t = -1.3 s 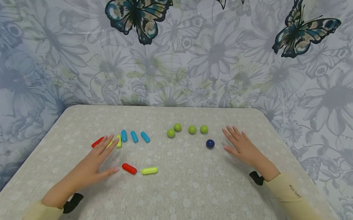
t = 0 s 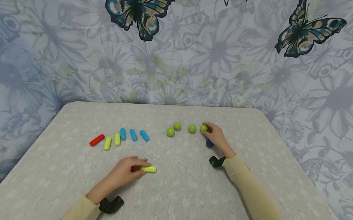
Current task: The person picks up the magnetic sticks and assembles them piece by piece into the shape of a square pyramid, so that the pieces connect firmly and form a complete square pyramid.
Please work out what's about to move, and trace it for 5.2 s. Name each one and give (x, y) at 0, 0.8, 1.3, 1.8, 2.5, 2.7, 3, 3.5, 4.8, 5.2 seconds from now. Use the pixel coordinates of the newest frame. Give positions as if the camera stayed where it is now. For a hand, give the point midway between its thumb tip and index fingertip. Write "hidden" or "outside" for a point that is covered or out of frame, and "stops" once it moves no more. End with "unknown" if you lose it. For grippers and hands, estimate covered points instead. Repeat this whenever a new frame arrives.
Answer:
yellow-green magnetic stick: (148, 169) (169, 161) (169, 162) (169, 161) (168, 160) (169, 160) (168, 160) (169, 160) (170, 158) (176, 158)
green magnetic ball: (204, 128) (204, 129) (203, 129) (189, 156) (180, 160) (181, 160) (181, 160) (181, 161) (181, 163) (180, 170)
green magnetic ball: (170, 132) (170, 132) (170, 132) (170, 132) (170, 132) (170, 132) (170, 132) (171, 131) (159, 151) (173, 147)
left hand: (144, 169) (164, 161) (164, 162) (165, 161) (164, 160) (162, 157) (156, 138) (168, 131) (155, 151) (168, 146)
right hand: (198, 127) (198, 127) (198, 128) (185, 152) (175, 160) (175, 160) (175, 159) (175, 160) (176, 161) (173, 167)

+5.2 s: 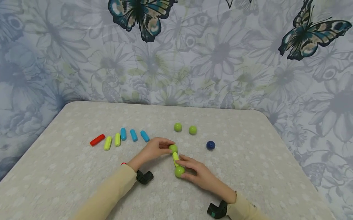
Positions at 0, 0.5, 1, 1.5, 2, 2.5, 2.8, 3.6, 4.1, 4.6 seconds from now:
yellow-green magnetic stick: (108, 143) (108, 143) (108, 143) (108, 143) (109, 142) (110, 143) (143, 143) (166, 151) stops
left hand: (169, 147) (164, 144) (148, 121) (106, 140) (105, 142) (107, 142) (137, 142) (162, 150) (164, 151) (167, 123)

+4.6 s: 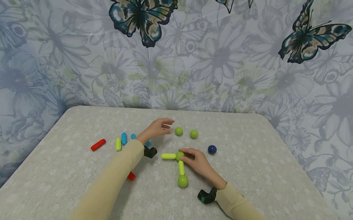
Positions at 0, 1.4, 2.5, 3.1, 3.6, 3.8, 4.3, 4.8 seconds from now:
yellow-green magnetic stick: (181, 168) (182, 167) (178, 169) (171, 174) stops
yellow-green magnetic stick: (169, 156) (169, 155) (180, 152) (183, 162) stops
green magnetic ball: (183, 182) (183, 181) (169, 177) (158, 174) stops
green magnetic ball: (180, 156) (180, 156) (187, 161) (183, 174) stops
green magnetic ball: (179, 131) (157, 154) (174, 144) (183, 150) stops
left hand: (168, 127) (155, 153) (166, 175) (155, 173) (154, 172) (138, 152) (117, 139) (112, 143)
right hand: (175, 154) (176, 154) (182, 160) (183, 162) (177, 148) stops

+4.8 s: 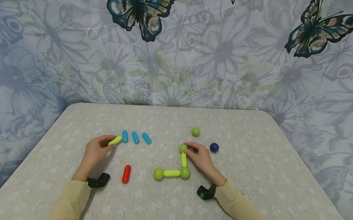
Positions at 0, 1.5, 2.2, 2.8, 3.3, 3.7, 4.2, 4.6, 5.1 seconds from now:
yellow-green magnetic stick: (115, 141) (172, 149) stops
green magnetic ball: (195, 131) (195, 131) (190, 132) (155, 146) (160, 148) stops
light blue magnetic stick: (125, 136) (125, 136) (125, 136) (125, 136) (125, 136) (125, 136) (125, 136) (124, 139) (146, 155)
left hand: (112, 140) (179, 125) (187, 132) (153, 146) (157, 148) (137, 134) (121, 132) (121, 134) (142, 149)

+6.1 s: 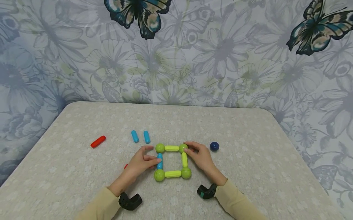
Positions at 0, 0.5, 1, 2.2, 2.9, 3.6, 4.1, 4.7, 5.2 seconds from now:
yellow-green magnetic stick: (173, 174) (173, 174) (173, 174) (173, 174) (173, 174) (178, 173) (184, 158) stops
yellow-green magnetic stick: (185, 160) (185, 160) (185, 160) (185, 160) (185, 160) (182, 156) (172, 146) stops
yellow-green magnetic stick: (172, 149) (172, 149) (172, 149) (172, 149) (172, 149) (167, 152) (159, 156) stops
green magnetic ball: (159, 175) (159, 175) (159, 175) (159, 175) (159, 175) (165, 181) (184, 172) stops
green magnetic ball: (186, 173) (186, 173) (186, 173) (186, 173) (186, 173) (188, 167) (184, 147) stops
green magnetic ball: (183, 149) (183, 149) (183, 149) (183, 149) (184, 149) (177, 147) (161, 145) stops
green magnetic ball: (160, 149) (160, 149) (160, 149) (160, 149) (160, 149) (156, 157) (157, 168) (160, 172) (160, 172)
light blue magnetic stick: (160, 161) (160, 162) (160, 161) (160, 161) (160, 161) (159, 167) (170, 170) (173, 171) (173, 171)
red magnetic stick: (126, 166) (126, 166) (126, 166) (151, 164) (160, 167) (165, 172) (181, 165) (184, 164) (184, 164)
left hand: (153, 153) (155, 153) (141, 148) (148, 161) (152, 154) (154, 155) (152, 167) (134, 140) (133, 133)
right hand: (179, 146) (180, 147) (179, 147) (179, 147) (182, 147) (180, 166) (178, 146) stops

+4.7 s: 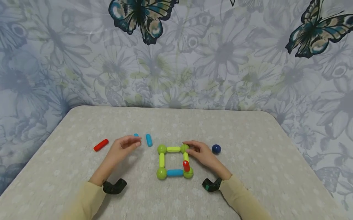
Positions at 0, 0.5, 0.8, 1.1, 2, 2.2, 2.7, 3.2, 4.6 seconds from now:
yellow-green magnetic stick: (186, 158) (186, 158) (186, 158) (186, 158) (186, 158) (186, 158) (186, 158) (185, 160) (172, 146)
yellow-green magnetic stick: (173, 149) (173, 149) (173, 149) (173, 149) (173, 149) (173, 149) (173, 149) (171, 152) (160, 157)
yellow-green magnetic stick: (162, 160) (162, 160) (162, 160) (162, 160) (162, 160) (162, 160) (162, 160) (159, 165) (172, 169)
green magnetic ball: (188, 173) (188, 173) (188, 173) (188, 173) (188, 173) (188, 173) (188, 173) (188, 175) (182, 146)
green magnetic ball: (185, 149) (185, 149) (185, 149) (185, 149) (185, 148) (185, 149) (185, 149) (183, 151) (161, 146)
green magnetic ball: (162, 149) (162, 149) (162, 149) (162, 149) (162, 149) (162, 149) (162, 149) (159, 154) (159, 170)
green magnetic ball: (162, 174) (162, 174) (162, 174) (162, 174) (162, 174) (162, 174) (162, 174) (162, 180) (185, 169)
light blue magnetic stick: (175, 173) (175, 173) (175, 173) (175, 173) (175, 173) (175, 173) (175, 173) (176, 177) (184, 155)
light blue magnetic stick: (136, 136) (138, 139) (138, 139) (138, 140) (164, 163) (164, 164) (164, 164) (163, 170) (182, 161)
red magnetic stick: (186, 166) (186, 166) (186, 166) (186, 166) (186, 166) (186, 166) (186, 166) (186, 169) (185, 143)
left hand: (137, 142) (135, 136) (136, 137) (136, 138) (162, 162) (162, 163) (156, 152) (156, 154) (144, 142)
right hand: (180, 147) (180, 147) (180, 147) (180, 147) (180, 146) (181, 146) (186, 157) (181, 174) (178, 145)

